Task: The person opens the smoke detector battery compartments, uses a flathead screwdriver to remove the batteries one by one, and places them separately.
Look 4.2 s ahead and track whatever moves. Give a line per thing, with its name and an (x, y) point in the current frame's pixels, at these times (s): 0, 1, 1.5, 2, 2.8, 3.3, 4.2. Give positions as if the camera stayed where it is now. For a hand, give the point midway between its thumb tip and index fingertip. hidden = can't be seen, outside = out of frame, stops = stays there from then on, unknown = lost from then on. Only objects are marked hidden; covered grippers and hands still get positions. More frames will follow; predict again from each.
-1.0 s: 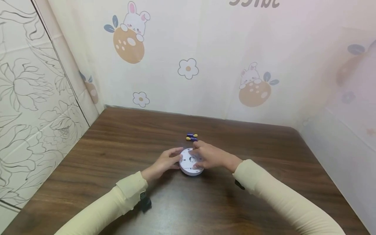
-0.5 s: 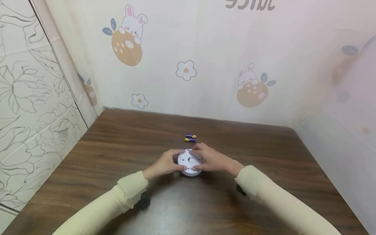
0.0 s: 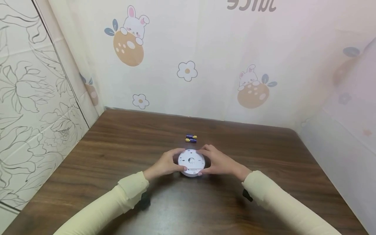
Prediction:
left hand: (192, 160) (190, 160) (191, 160) (190, 158) (187, 162) (187, 159) (188, 153)
right hand: (202, 164) (203, 165) (203, 165) (204, 162) (206, 161) (206, 160) (208, 157)

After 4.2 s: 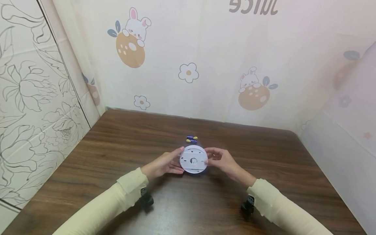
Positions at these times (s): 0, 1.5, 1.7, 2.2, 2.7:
left hand: (190, 154) (192, 155) (192, 157) (193, 161) (194, 162)

